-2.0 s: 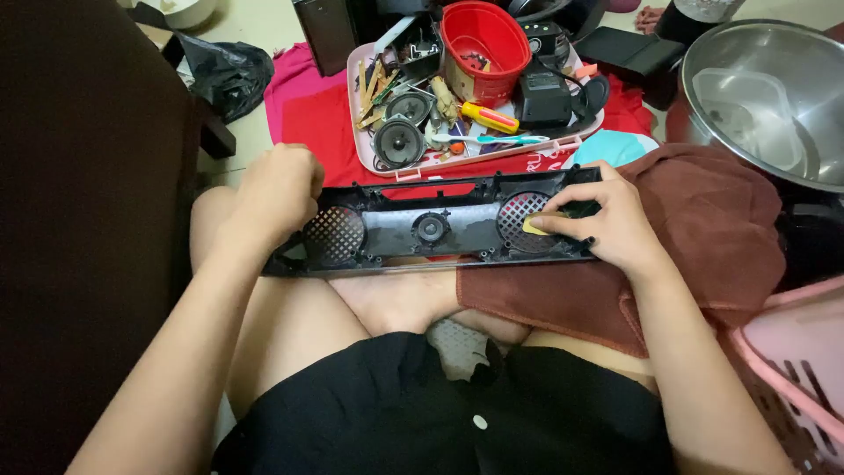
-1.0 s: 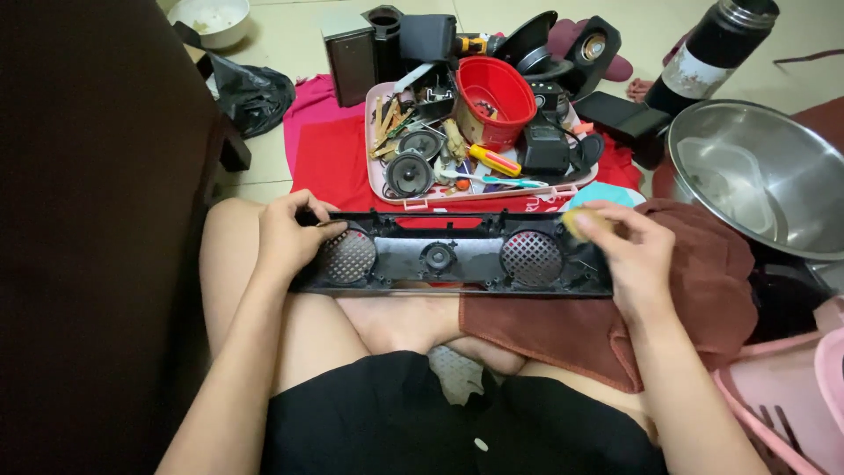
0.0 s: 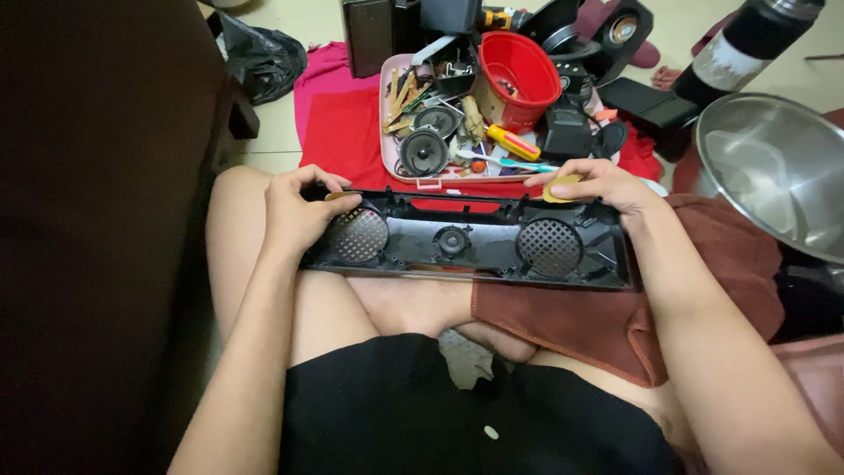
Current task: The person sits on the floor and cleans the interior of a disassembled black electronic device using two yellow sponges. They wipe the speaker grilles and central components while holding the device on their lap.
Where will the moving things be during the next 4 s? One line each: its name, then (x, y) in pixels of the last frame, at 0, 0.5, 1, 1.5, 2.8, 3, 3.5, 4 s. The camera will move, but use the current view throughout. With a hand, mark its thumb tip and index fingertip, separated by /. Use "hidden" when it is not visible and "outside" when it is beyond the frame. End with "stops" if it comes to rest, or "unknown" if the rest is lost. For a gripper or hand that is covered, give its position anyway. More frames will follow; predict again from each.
yellow sponge: (561, 189) (556, 206) stops
yellow sponge: (340, 195) (361, 178) (364, 213) (360, 207) (361, 207) stops
left hand: (357, 204)/(339, 195) (374, 196)/(364, 177) (369, 218)/(362, 202) (366, 209)/(353, 195) (365, 213)/(349, 201) stops
right hand: (553, 191)/(555, 184) (554, 208)/(554, 198) (559, 208)/(559, 193) (555, 210)/(557, 196) stops

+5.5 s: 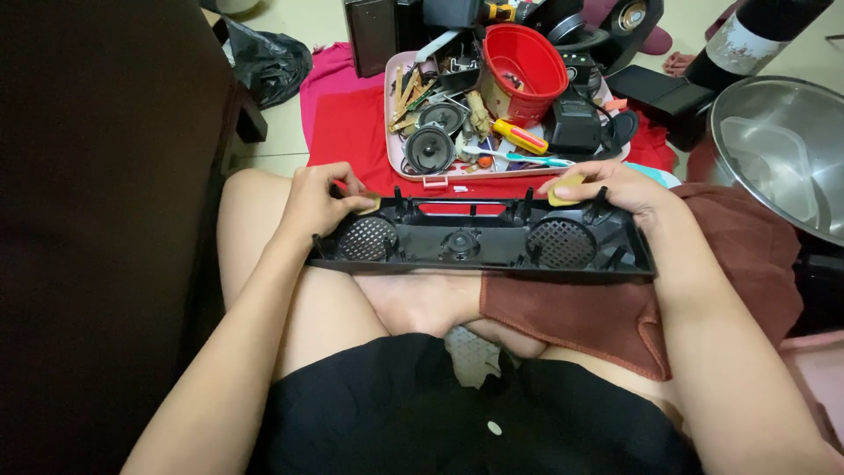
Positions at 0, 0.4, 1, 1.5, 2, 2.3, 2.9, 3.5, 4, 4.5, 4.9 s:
yellow sponge: (368, 205) (372, 203) (372, 200) (371, 204) (377, 207) (374, 207) (356, 207) (372, 199) (373, 186) (375, 203) (361, 175)
left hand: (370, 206)/(355, 198) (369, 210)/(357, 198) (371, 205)/(356, 197) (367, 209)/(353, 199) (374, 206)/(366, 200) (373, 213)/(368, 202) (355, 205)/(349, 200) (366, 203)/(360, 197) (367, 190)/(359, 183) (366, 203)/(360, 196) (354, 183)/(345, 177)

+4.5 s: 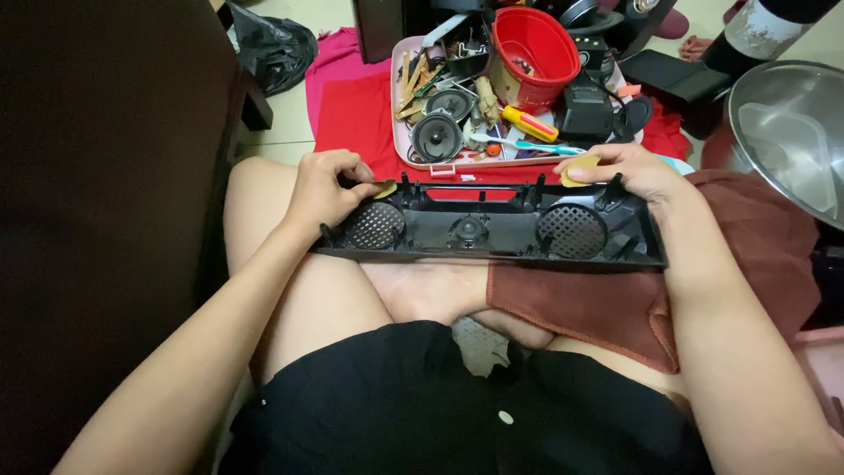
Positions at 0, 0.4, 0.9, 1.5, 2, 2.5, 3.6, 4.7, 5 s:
yellow sponge: (578, 170) (581, 163) (577, 168) (576, 171) (577, 169) (579, 168) (581, 175) (565, 223) (561, 227)
yellow sponge: (382, 190) (368, 161) (376, 173) (384, 189) (375, 182) (378, 184) (379, 186) (387, 182) (364, 157)
left hand: (373, 191)/(367, 183) (361, 170)/(353, 164) (370, 174)/(360, 171) (379, 198)/(368, 185) (371, 191)/(359, 182) (372, 193)/(363, 185) (376, 194)/(365, 185) (380, 191)/(371, 182) (369, 170)/(349, 164)
right hand: (575, 174)/(578, 162) (579, 164)/(582, 156) (576, 171)/(578, 161) (573, 172)/(576, 163) (574, 172)/(577, 164) (576, 176)/(580, 166) (576, 178)/(579, 169) (561, 226)/(563, 215) (560, 233)/(563, 219)

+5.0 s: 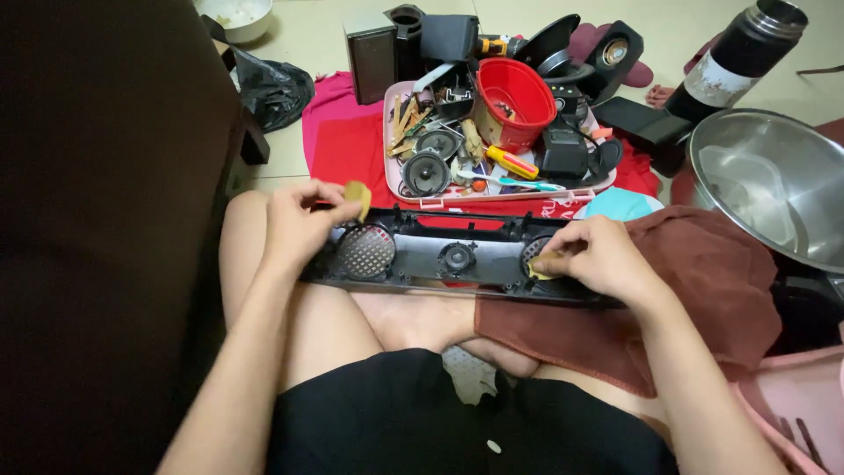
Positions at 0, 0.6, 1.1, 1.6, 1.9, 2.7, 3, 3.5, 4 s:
yellow sponge: (541, 268) (572, 252) (549, 259) (545, 262) (547, 257) (545, 271) (545, 268) (544, 272) (545, 275)
yellow sponge: (357, 201) (365, 251) (365, 247) (364, 246) (379, 253) (376, 254) (366, 251) (368, 252) (378, 255)
left hand: (362, 212)/(343, 206) (355, 261)/(348, 253) (354, 257)/(348, 250) (365, 247)/(350, 245) (376, 258)/(363, 255) (369, 262)/(362, 261) (360, 260)/(354, 261) (361, 259)/(355, 259) (370, 263)/(359, 259)
right hand: (539, 274)/(542, 261) (568, 250)/(580, 237) (547, 256)/(553, 233) (547, 257)/(551, 239) (548, 255)/(551, 236) (548, 270)/(552, 251) (550, 265)/(554, 248) (550, 270)/(554, 253) (549, 272)/(555, 253)

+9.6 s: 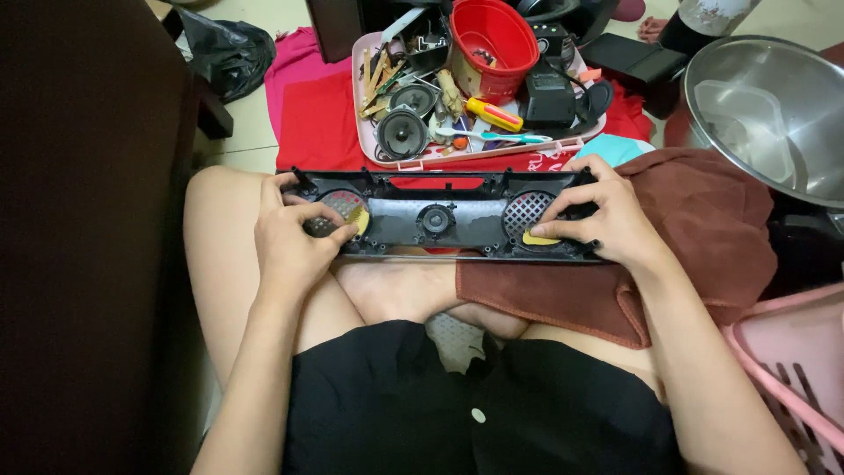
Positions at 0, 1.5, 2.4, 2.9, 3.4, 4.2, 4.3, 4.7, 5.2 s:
yellow sponge: (539, 237) (534, 227) (533, 227) (533, 229) (534, 224) (537, 221) (536, 224) (539, 219) (535, 229)
yellow sponge: (357, 220) (335, 213) (331, 219) (344, 219) (341, 213) (336, 217) (341, 216) (340, 215) (348, 211)
left hand: (351, 230)/(341, 222) (330, 224)/(324, 221) (326, 221)/(318, 226) (333, 227)/(330, 226) (330, 224)/(324, 220) (328, 223)/(322, 224) (332, 224)/(329, 220) (333, 223)/(328, 221) (339, 220)/(330, 216)

